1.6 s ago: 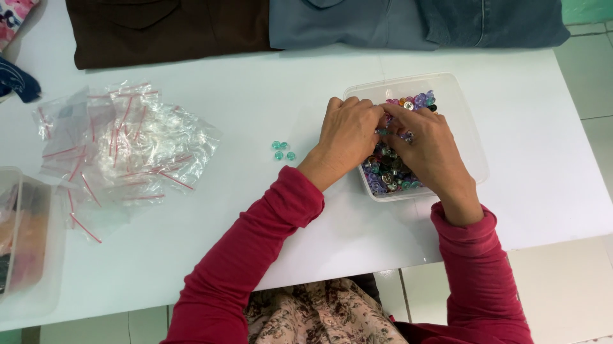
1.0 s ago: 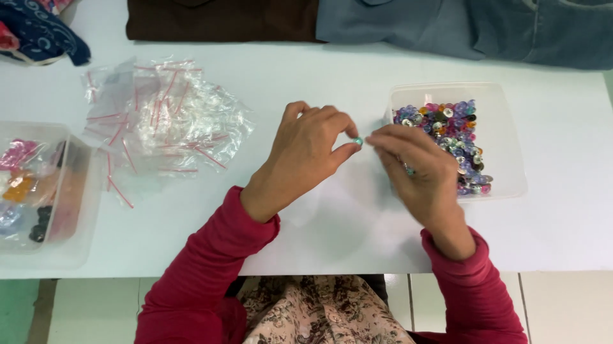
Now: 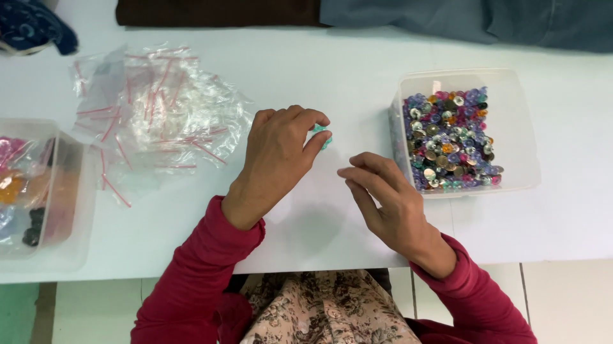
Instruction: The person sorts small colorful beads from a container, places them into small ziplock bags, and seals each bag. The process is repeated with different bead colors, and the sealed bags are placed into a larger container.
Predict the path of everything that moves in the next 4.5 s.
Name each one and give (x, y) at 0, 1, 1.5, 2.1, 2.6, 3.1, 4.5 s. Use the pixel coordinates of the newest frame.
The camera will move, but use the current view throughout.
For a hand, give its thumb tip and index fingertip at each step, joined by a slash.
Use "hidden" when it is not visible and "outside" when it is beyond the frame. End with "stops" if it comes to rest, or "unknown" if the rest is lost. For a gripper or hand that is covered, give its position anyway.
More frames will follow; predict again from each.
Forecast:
translucent teal bead: hidden hidden hidden hidden (455, 130) (311, 150) (307, 145)
translucent teal bead: hidden hidden hidden hidden (466, 141) hidden (324, 151)
left hand: (326, 134)/(324, 123) (435, 125)/(448, 129) (404, 148)/(414, 163) (419, 144)/(427, 147) (453, 137)/(462, 123) (307, 153)/(307, 144) (405, 131)/(414, 146)
right hand: (349, 180)/(341, 172) (483, 148)/(472, 139) (455, 184)/(448, 178) (461, 170)/(444, 164) (467, 148)/(467, 133) (344, 168)/(339, 169) (480, 150)/(471, 141)

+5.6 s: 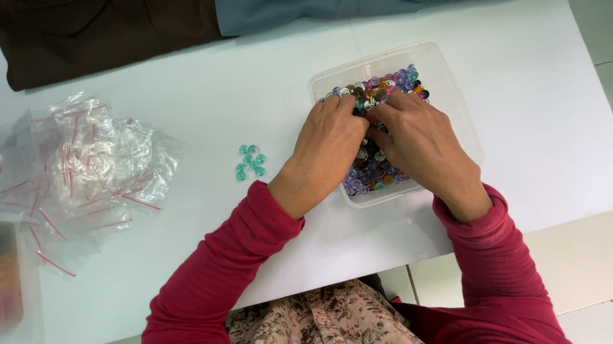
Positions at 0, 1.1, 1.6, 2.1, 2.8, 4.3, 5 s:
left hand: (348, 131)/(350, 136) (232, 184)/(233, 175) (245, 190)/(242, 186) (242, 186)/(239, 185) (237, 184)/(236, 180) (192, 149)/(201, 152) (213, 156)/(220, 155)
right hand: (378, 136)/(377, 123) (258, 193)/(252, 182) (260, 186)/(257, 176) (263, 186)/(257, 173) (265, 182)/(260, 173) (66, 253)/(42, 238) (70, 250)/(54, 247)

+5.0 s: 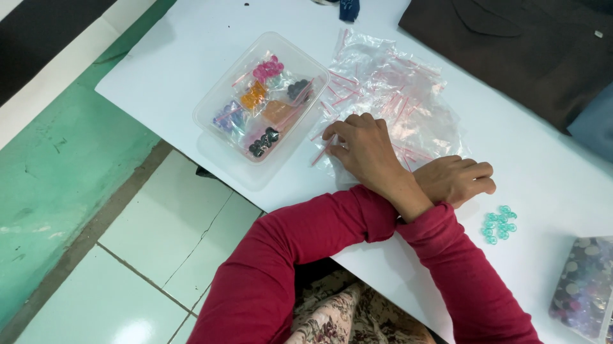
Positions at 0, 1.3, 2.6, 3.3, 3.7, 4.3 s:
small clear ziplock bag with red seal: (335, 161) (520, 207) (517, 219) (501, 206) (493, 213) (489, 214)
left hand: (480, 187)/(480, 190) (520, 209)/(519, 205) (527, 250)/(555, 212) (510, 232)/(530, 195) (501, 237)/(520, 204) (497, 237)/(516, 206)
right hand: (334, 150)/(328, 137) (545, 225)/(551, 221) (529, 235)/(526, 231) (556, 214)/(560, 202) (525, 216)/(526, 209) (529, 222)/(529, 212)

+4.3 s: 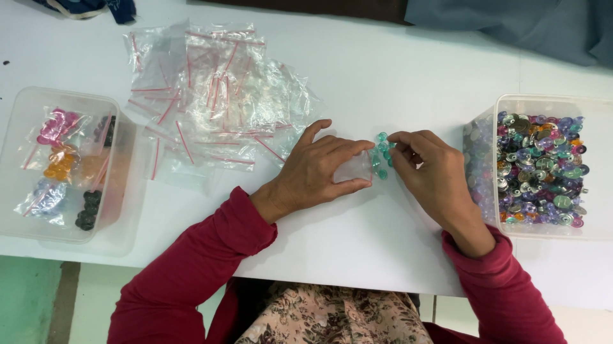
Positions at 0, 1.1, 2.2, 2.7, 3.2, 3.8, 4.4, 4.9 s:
small clear ziplock bag with red seal: (352, 166) (347, 148) (351, 157) (354, 164) (353, 163) (353, 151) (352, 161) (352, 163)
left hand: (370, 185)/(371, 146) (368, 168)/(362, 120) (368, 179)/(362, 128) (369, 179)/(370, 142) (372, 181)/(369, 138) (368, 169)/(362, 123) (364, 175)/(364, 139) (372, 174)/(372, 133)
right hand: (397, 152)/(393, 141) (388, 159)/(389, 147) (388, 149)/(382, 134) (389, 148)/(385, 139) (378, 163)/(371, 143) (383, 152)/(380, 139) (383, 149)/(379, 142) (379, 163)/(361, 152)

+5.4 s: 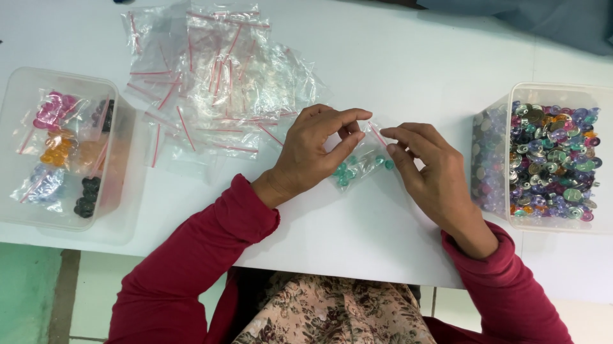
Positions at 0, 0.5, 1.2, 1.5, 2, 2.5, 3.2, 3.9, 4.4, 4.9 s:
small clear ziplock bag with red seal: (359, 156) (368, 141) (353, 131) (354, 134) (363, 156) (370, 155) (389, 138) (399, 135) (401, 145) (398, 136)
translucent teal bead: (389, 164) (389, 164) (386, 161) (386, 159) (385, 148) hidden hidden hidden hidden hidden
left hand: (363, 136)/(369, 114) (367, 156)/(371, 116) (373, 149)/(366, 99) (373, 151)/(369, 102) (378, 171)/(380, 129) (386, 182)/(383, 123) (364, 142)/(365, 138) (372, 161)/(364, 151) stops
right hand: (394, 144)/(384, 130) (398, 140)/(396, 128) (387, 159)/(385, 143) (382, 163)/(379, 154) (392, 151)/(387, 139) (382, 159)/(389, 119) (385, 150)/(390, 140) (388, 144)/(388, 146) (383, 153)/(387, 147) (386, 150)/(387, 148)

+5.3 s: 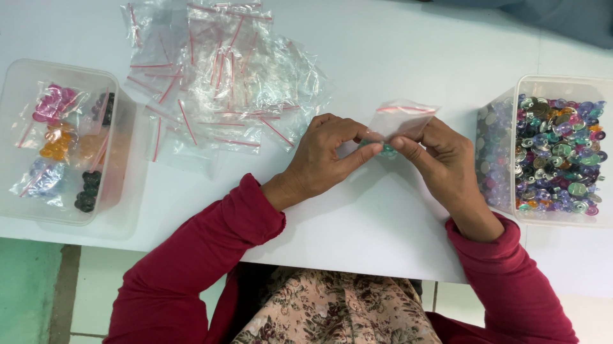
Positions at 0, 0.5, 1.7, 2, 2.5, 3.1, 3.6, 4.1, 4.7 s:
small clear ziplock bag with red seal: (398, 126) (394, 124) (393, 136) (392, 141) (390, 146) (383, 132) (391, 121) (389, 132) (393, 140)
left hand: (380, 149)/(374, 143) (375, 137)/(373, 137) (376, 147)/(370, 143) (380, 152)/(373, 154) (383, 164)/(374, 165) (380, 147)/(368, 158) (373, 136)/(371, 138) (379, 152)/(376, 150) (384, 158)/(380, 158)

